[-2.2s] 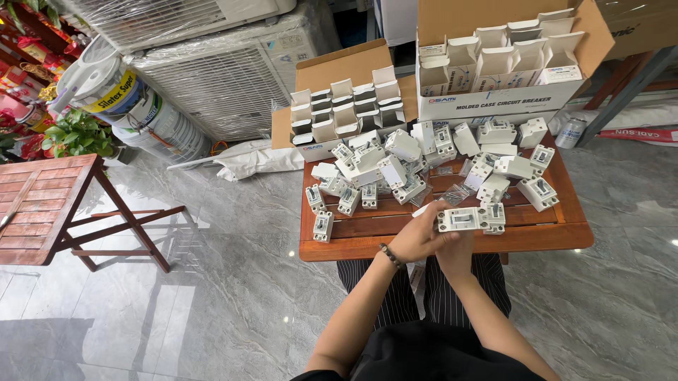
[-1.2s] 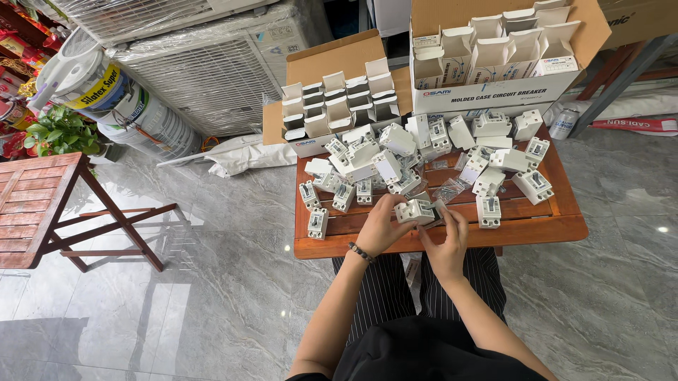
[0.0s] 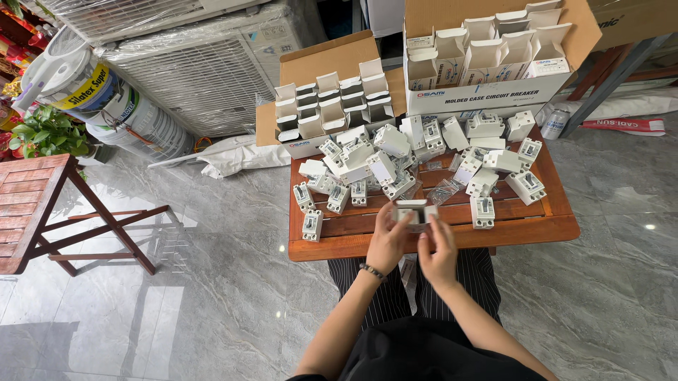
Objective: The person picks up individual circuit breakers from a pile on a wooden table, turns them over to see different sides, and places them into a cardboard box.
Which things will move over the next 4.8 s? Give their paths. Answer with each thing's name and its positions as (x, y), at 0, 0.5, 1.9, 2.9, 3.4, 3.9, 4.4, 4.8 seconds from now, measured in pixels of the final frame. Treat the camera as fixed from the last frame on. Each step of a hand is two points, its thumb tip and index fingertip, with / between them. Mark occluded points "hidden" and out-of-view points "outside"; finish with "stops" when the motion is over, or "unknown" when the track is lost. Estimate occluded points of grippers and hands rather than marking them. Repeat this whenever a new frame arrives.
white circuit breaker: (409, 216) (372, 212) stops
small white product box: (414, 214) (374, 211) stops
small clear bag of screws: (443, 192) (443, 192) (425, 234) (414, 233) (419, 240) (419, 246) (430, 242) (419, 242)
left hand: (404, 228)/(412, 214) (375, 231)/(375, 210) (415, 230)/(410, 230) (418, 234)/(412, 233) (411, 242)/(415, 238) (418, 240)/(417, 237) (416, 251)/(419, 237) (415, 247)/(409, 232)
right hand: (423, 233)/(429, 213) (402, 233)/(392, 220) (441, 221)/(425, 221) (423, 232)/(416, 222) (422, 244)/(426, 217) (425, 242)/(440, 201) (441, 227)/(444, 219) (428, 233)/(426, 229)

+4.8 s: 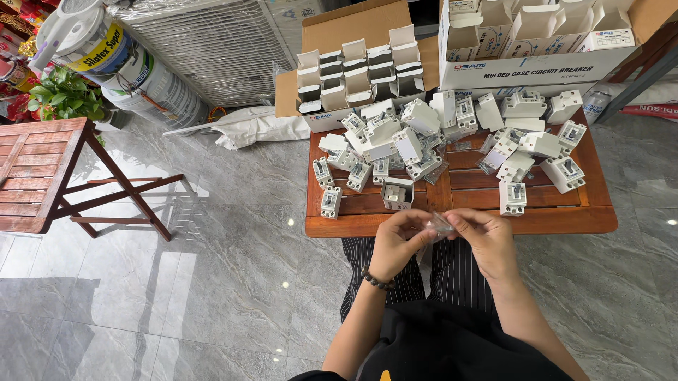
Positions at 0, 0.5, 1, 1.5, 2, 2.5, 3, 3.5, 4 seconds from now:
small clear bag of screws: (439, 225) (392, 210) hidden hidden hidden hidden hidden hidden hidden
left hand: (435, 231)/(430, 214) (399, 208)/(396, 205) (402, 196)/(402, 197) (412, 210)/(405, 196) (382, 195)/(377, 189) (388, 202)/(400, 190) (387, 203)/(394, 192) (387, 202)/(396, 195) (395, 208)/(396, 198)
right hand: (449, 216)/(447, 212) (424, 210)/(424, 201) (410, 197)/(413, 190) (413, 195)/(419, 184) (416, 190)/(412, 189) (410, 194)/(405, 187) (409, 200)/(402, 192) (405, 198)/(403, 192) (405, 207)/(402, 198)

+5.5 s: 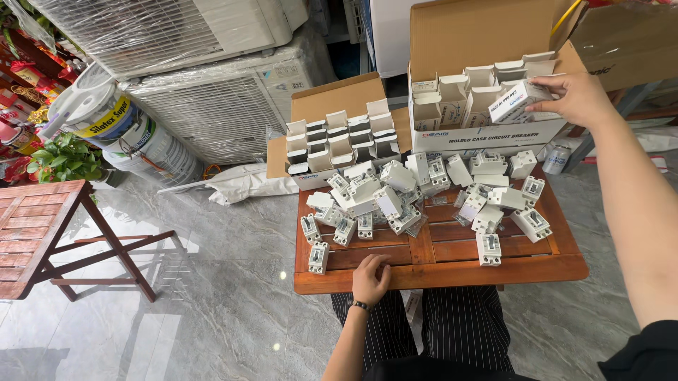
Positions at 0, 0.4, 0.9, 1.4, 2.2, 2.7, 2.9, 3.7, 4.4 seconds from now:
small white product box: (518, 102) (514, 111) (510, 113) (512, 116) (515, 121) stops
small white product box: (482, 107) (482, 107) (482, 107) (482, 107) (464, 154) (443, 206) (447, 206) (445, 242) (445, 242)
right hand: (528, 110)/(529, 81) (521, 119)/(509, 99) (513, 123)/(507, 110) (486, 116)/(496, 106) (477, 160)/(484, 144) (452, 211)/(464, 198) (452, 211)/(463, 198) (505, 213)/(498, 190) (502, 210)/(514, 186)

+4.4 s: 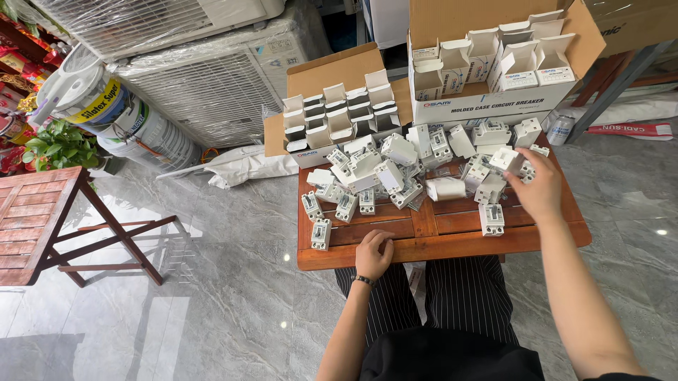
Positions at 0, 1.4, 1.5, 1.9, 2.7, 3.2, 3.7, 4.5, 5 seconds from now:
white circuit breaker: (506, 160) (414, 223) (414, 223) (422, 233) (421, 234) (410, 235) (409, 239) (421, 231) (426, 232)
left hand: (389, 240)/(395, 236) (401, 228)/(402, 216) (399, 229)/(402, 219) (402, 234)/(409, 225) (392, 233)/(400, 220) (410, 238)/(402, 218) (414, 234)/(406, 222) (395, 238)/(400, 218) (406, 243)/(406, 223)
right hand: (505, 174)/(517, 148) (418, 231)/(409, 226) (417, 233)/(408, 228) (418, 246)/(434, 206) (423, 247)/(429, 211) (422, 247)/(422, 219) (421, 250)/(418, 224) (432, 240)/(435, 215) (437, 237)/(439, 219)

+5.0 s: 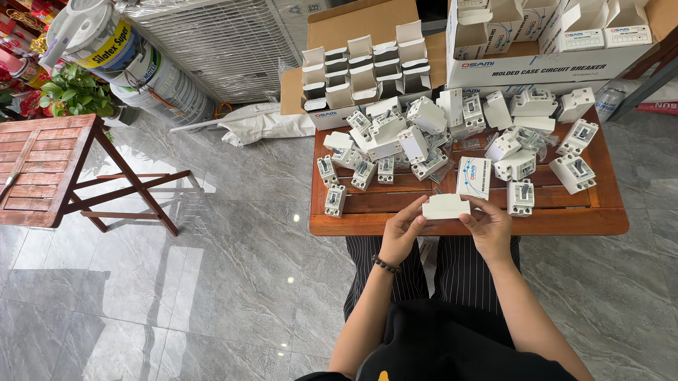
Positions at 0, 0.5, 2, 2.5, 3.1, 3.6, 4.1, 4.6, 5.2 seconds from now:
white circuit breaker: (445, 207) (437, 206) (436, 210) (427, 222) (433, 217) (437, 218) (436, 215) (429, 216) (429, 215)
left hand: (423, 217)/(425, 196) (425, 219)/(415, 191) (430, 226)/(431, 206) (435, 216)/(428, 206) (405, 213)/(421, 202) (423, 218)/(420, 207) (417, 207)/(421, 202) (414, 207)/(415, 203) (433, 224)/(416, 206)
right hand: (457, 214)/(462, 194) (456, 207)/(453, 195) (433, 222)/(442, 199) (427, 234)/(430, 208) (439, 231)/(441, 202) (440, 231)/(442, 203) (438, 229)/(442, 202) (432, 227)/(438, 202) (430, 227)/(433, 200)

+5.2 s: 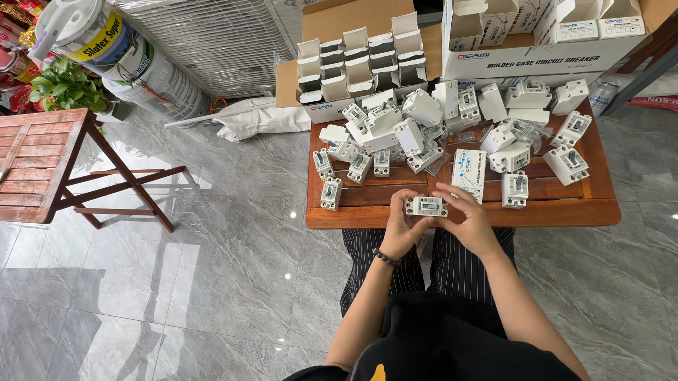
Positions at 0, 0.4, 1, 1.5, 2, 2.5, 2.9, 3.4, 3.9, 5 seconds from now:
small white product box: (468, 175) (467, 173) (461, 179) (448, 189) (454, 196) (451, 191) (452, 191) (450, 191) (447, 191) (418, 176)
white circuit breaker: (426, 206) (412, 202) (415, 203) (438, 207) (439, 195) (433, 193) (440, 193) (441, 194) (439, 197) (414, 180)
left hand: (430, 216)/(413, 198) (416, 212)/(400, 195) (417, 213)/(400, 191) (435, 216)/(427, 193) (439, 206)/(427, 186) (440, 204)/(435, 180) (445, 207)/(446, 183) (440, 204)/(450, 184) (434, 206)/(446, 191) (409, 198)/(403, 174)
right hand: (428, 219)/(431, 191) (464, 210)/(453, 177) (473, 181)/(470, 167) (448, 203)/(439, 176) (464, 195)/(463, 186) (449, 204)/(451, 183) (447, 208)/(451, 181) (448, 207)/(454, 183) (449, 206)/(449, 201) (456, 160)/(450, 149)

